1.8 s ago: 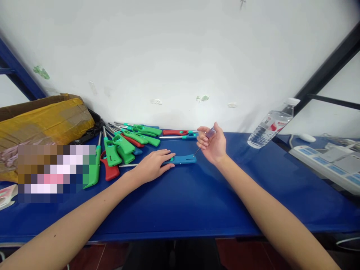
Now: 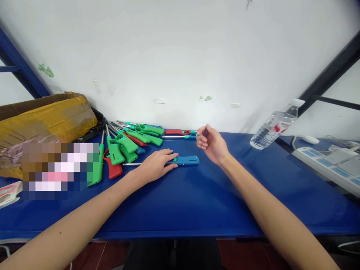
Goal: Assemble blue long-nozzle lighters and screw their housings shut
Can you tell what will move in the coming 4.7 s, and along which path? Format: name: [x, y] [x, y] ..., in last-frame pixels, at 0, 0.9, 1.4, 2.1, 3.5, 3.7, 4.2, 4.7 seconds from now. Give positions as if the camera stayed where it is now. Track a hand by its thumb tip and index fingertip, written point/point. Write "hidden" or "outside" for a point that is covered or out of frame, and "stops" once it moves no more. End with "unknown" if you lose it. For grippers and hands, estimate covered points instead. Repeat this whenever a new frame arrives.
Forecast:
right hand: [206, 122]/[200, 135] [199, 130]/[196, 135] [201, 125]/[196, 136] [198, 129]/[196, 135] [200, 131]/[200, 135] [203, 130]/[203, 135] [201, 131]/[201, 136] [207, 125]/[201, 131]

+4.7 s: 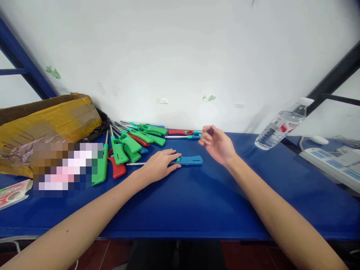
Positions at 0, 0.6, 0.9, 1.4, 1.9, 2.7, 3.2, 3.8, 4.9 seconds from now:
right hand: [211, 124]/[205, 131] [203, 133]/[205, 136] [210, 125]/[205, 133] [203, 134]/[206, 136] [206, 127]/[204, 134] [206, 125]/[203, 136] [208, 126]/[204, 134] [204, 130]/[202, 136] [204, 131]/[202, 137]

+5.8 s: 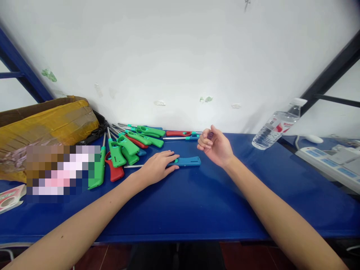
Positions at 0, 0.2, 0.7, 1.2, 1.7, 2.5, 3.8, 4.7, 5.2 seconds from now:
right hand: [210, 124]/[207, 136] [208, 127]/[205, 138] [206, 129]/[204, 137] [208, 126]/[206, 138] [202, 133]/[202, 136] [207, 127]/[202, 132] [208, 127]/[203, 133] [210, 127]/[209, 132] [207, 129]/[201, 136]

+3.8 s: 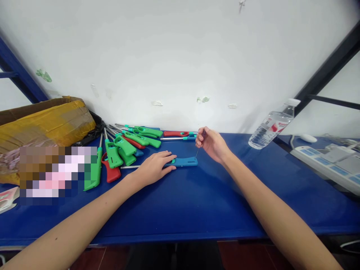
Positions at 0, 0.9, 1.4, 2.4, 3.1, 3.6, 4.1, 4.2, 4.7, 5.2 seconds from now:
small purple-handled screwdriver: [201, 142] [202, 141] [200, 143] [202, 142] [202, 141] [201, 142] [200, 141] [201, 140] [202, 137] [190, 146]
right hand: [204, 127]/[200, 133] [206, 127]/[206, 132] [203, 129]/[198, 136] [206, 128]/[204, 136] [204, 128]/[201, 136] [206, 129]/[202, 134] [204, 130]/[198, 133] [205, 129]/[199, 132] [209, 126]/[207, 130] [196, 147]/[198, 147]

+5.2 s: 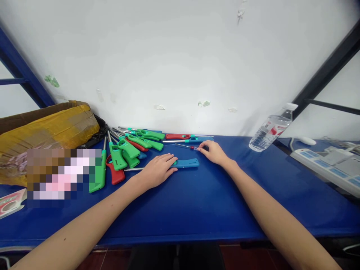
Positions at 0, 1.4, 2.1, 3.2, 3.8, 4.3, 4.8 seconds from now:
blue long-nozzle lighter: [179, 164] [176, 142] [174, 147] [174, 148] [174, 150] stops
left hand: [177, 168]/[179, 160] [168, 151]/[168, 156] [173, 151]/[175, 152] [167, 141]/[171, 141] [171, 145]/[174, 147] stops
right hand: [198, 149]/[199, 149] [186, 154]/[180, 152] [182, 161]/[179, 159] [183, 161]/[181, 161] [183, 154]/[180, 162] [183, 153]/[177, 165] [182, 154]/[177, 165]

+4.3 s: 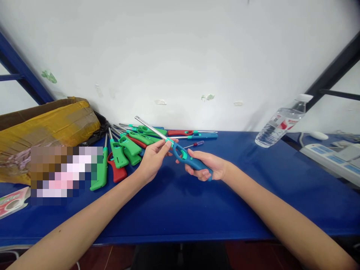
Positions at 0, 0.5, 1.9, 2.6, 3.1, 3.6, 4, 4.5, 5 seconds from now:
left hand: [173, 141]/[178, 140] [175, 143]/[178, 143] [181, 156]/[179, 157] [179, 157]/[183, 153] [172, 151]/[174, 144] [172, 151]/[174, 147] [168, 149]/[171, 143] [170, 152]/[173, 148] [169, 151]/[173, 147]
right hand: [186, 150]/[180, 163] [185, 151]/[180, 162] [191, 150]/[186, 141] [188, 155]/[185, 148] [190, 153]/[187, 145] stops

